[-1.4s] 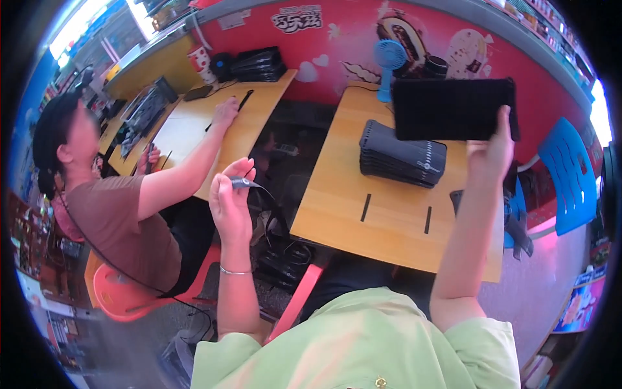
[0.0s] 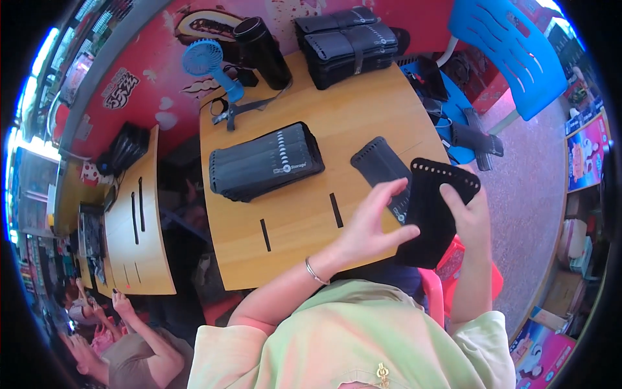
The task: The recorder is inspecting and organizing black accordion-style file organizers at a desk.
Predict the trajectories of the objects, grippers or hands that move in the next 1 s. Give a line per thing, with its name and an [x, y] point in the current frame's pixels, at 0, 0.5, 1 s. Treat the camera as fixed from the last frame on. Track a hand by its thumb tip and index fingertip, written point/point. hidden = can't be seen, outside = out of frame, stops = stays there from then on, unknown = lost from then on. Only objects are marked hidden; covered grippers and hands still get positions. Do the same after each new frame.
black perforated organizer sheet: [435, 212] [316, 232] [309, 257]
left hand: [415, 222]/[406, 180] [311, 234]/[314, 218] [314, 253]/[318, 228]
right hand: [445, 182]/[447, 172] [390, 181]/[385, 174] [299, 182]/[280, 133]

